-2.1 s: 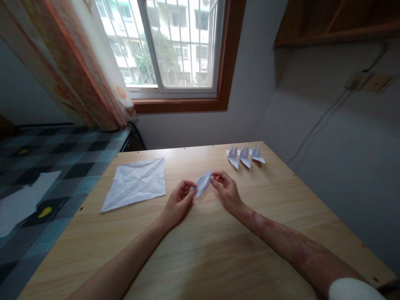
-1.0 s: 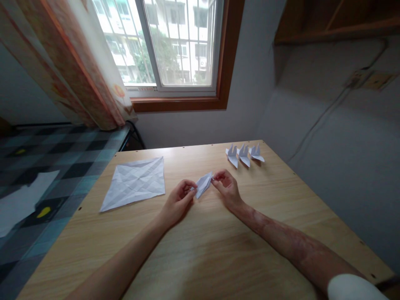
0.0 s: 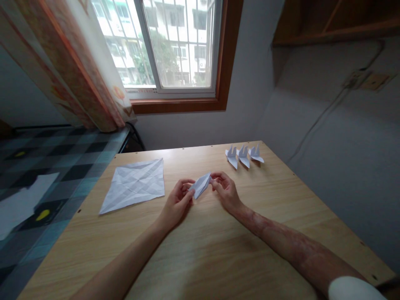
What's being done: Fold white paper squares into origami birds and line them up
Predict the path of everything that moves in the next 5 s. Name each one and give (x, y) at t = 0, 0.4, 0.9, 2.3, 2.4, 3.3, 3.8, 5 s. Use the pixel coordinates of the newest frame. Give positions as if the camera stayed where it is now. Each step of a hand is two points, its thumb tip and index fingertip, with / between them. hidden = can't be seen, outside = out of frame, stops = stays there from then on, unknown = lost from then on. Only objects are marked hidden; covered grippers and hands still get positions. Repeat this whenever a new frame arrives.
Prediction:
left hand: (196, 190)/(195, 185) (193, 187)/(191, 183) (194, 188)/(193, 185) (200, 192)/(200, 197) (200, 192)/(199, 198) (198, 190)/(197, 191) (195, 189)/(197, 185) (199, 192)/(200, 188)
right hand: (210, 180)/(210, 178) (210, 181)/(209, 181) (208, 183)/(210, 184) (209, 183)/(212, 183) (209, 182)/(212, 182) (210, 184)/(211, 185) (208, 183)/(206, 180) (202, 190)/(202, 191)

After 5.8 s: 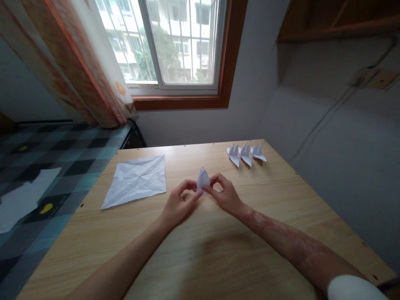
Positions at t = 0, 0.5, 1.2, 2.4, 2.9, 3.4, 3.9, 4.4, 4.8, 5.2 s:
white origami bird: (203, 180) (202, 182) (201, 186) (203, 190) (204, 193) (204, 194) (202, 185) (203, 188) (202, 186) (204, 193)
left hand: (200, 190)/(200, 188) (202, 191)/(200, 189) (199, 190)/(199, 184) (203, 193)/(202, 184) (204, 194)/(204, 185) (204, 195)/(205, 189) (202, 191)/(201, 184) (201, 190)/(200, 188) (200, 190)/(198, 193) (203, 193)/(200, 199)
right hand: (204, 187)/(208, 186) (204, 188)/(204, 180) (206, 189)/(203, 192) (206, 187)/(206, 176) (207, 186)/(210, 174) (205, 188)/(205, 180) (203, 187)/(202, 187) (204, 186)/(205, 188) stops

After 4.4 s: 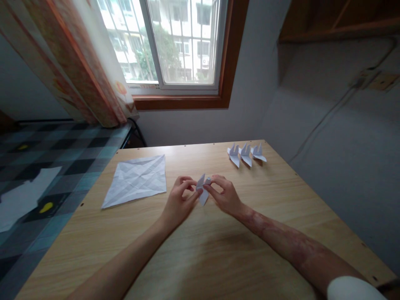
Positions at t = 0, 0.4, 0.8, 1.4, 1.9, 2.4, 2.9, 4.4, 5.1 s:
white origami bird: (202, 188) (201, 186) (204, 193) (201, 189) (197, 185) (200, 181) (200, 182) (222, 156) (223, 157)
left hand: (201, 190)/(199, 188) (200, 190)/(198, 193) (203, 194)/(200, 199) (200, 189)/(200, 194) (195, 184)/(193, 185) (194, 191)/(194, 186) (188, 190)/(193, 188) (217, 160)/(218, 161) (205, 169)/(205, 164)
right hand: (204, 186)/(205, 188) (201, 189)/(203, 193) (206, 185)/(205, 192) (212, 178)/(204, 187) (204, 187)/(201, 190) (205, 186)/(206, 190) (206, 183)/(207, 186) (239, 197)/(233, 186) (240, 197)/(233, 187)

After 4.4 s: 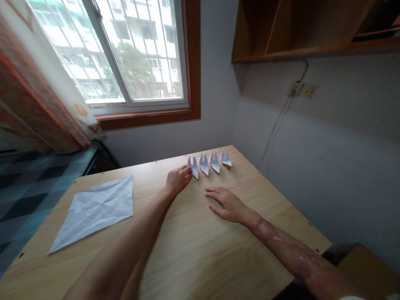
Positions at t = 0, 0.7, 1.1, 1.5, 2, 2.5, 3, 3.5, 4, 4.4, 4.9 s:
creased white paper square: (99, 208) (99, 208) (103, 207) (129, 211) (166, 206) (168, 203) (169, 208) (168, 204) (171, 207) (178, 205) (172, 208)
left hand: (190, 173)/(191, 174) (176, 185)/(177, 180) (101, 232)/(93, 213) (116, 245)/(120, 229) (156, 239)/(160, 224) (154, 214)/(155, 212) (163, 226)/(162, 205) (157, 220)/(159, 217) (158, 199)/(157, 199) (170, 215)/(178, 211) (166, 211)/(177, 204)
right hand: (211, 207)/(204, 197) (212, 207)/(205, 198) (213, 207)/(205, 199) (206, 221)/(195, 206) (188, 214)/(178, 211) (190, 197)/(189, 180) (186, 215)/(179, 199) (183, 216)/(183, 201) (190, 199)/(197, 200) (192, 201)/(186, 199) (187, 213)/(176, 208)

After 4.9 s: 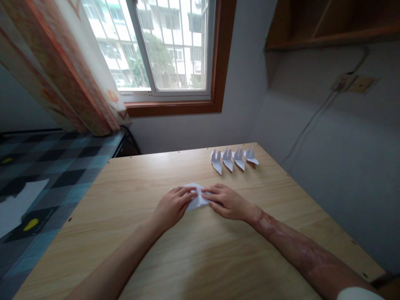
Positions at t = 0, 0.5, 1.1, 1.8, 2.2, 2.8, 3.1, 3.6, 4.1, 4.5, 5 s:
creased white paper square: (198, 197) (195, 196) (197, 191) (199, 190) (204, 197) (200, 201) (199, 202) (200, 200) (205, 199) (207, 195) (197, 198)
left hand: (189, 200)/(199, 194) (197, 205)/(200, 194) (197, 218)/(195, 212) (187, 192)/(189, 197) (191, 197)/(190, 195) (193, 201)/(199, 190) (192, 201)/(201, 190) (192, 202)/(199, 191) (203, 208)/(202, 199) (195, 196)/(197, 196) (185, 195)/(195, 187)
right hand: (210, 204)/(200, 198) (214, 214)/(203, 212) (210, 206)/(203, 196) (214, 190)/(215, 184) (213, 190)/(216, 190) (209, 216)/(197, 195) (202, 227)/(197, 190) (210, 230)/(205, 194) (222, 226)/(214, 198) (216, 205)/(215, 188) (209, 191)/(195, 184)

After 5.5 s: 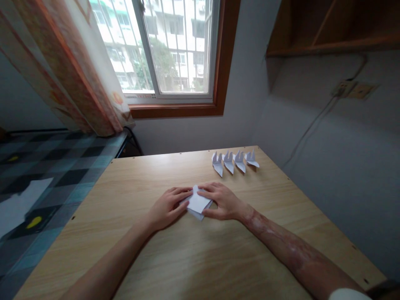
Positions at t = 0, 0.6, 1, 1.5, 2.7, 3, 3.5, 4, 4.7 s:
left hand: (187, 203)/(196, 194) (191, 202)/(190, 195) (191, 198)/(189, 198) (190, 198)/(189, 194) (194, 202)/(199, 202) (192, 199)/(193, 200) (192, 201)/(198, 202) (189, 198)/(197, 189) (188, 197)/(194, 190)
right hand: (203, 213)/(196, 193) (204, 204)/(199, 185) (203, 204)/(198, 187) (202, 207)/(198, 195) (205, 202)/(205, 203) (210, 198)/(214, 202) (205, 200)/(201, 196) (202, 212)/(193, 201) (203, 210)/(194, 198)

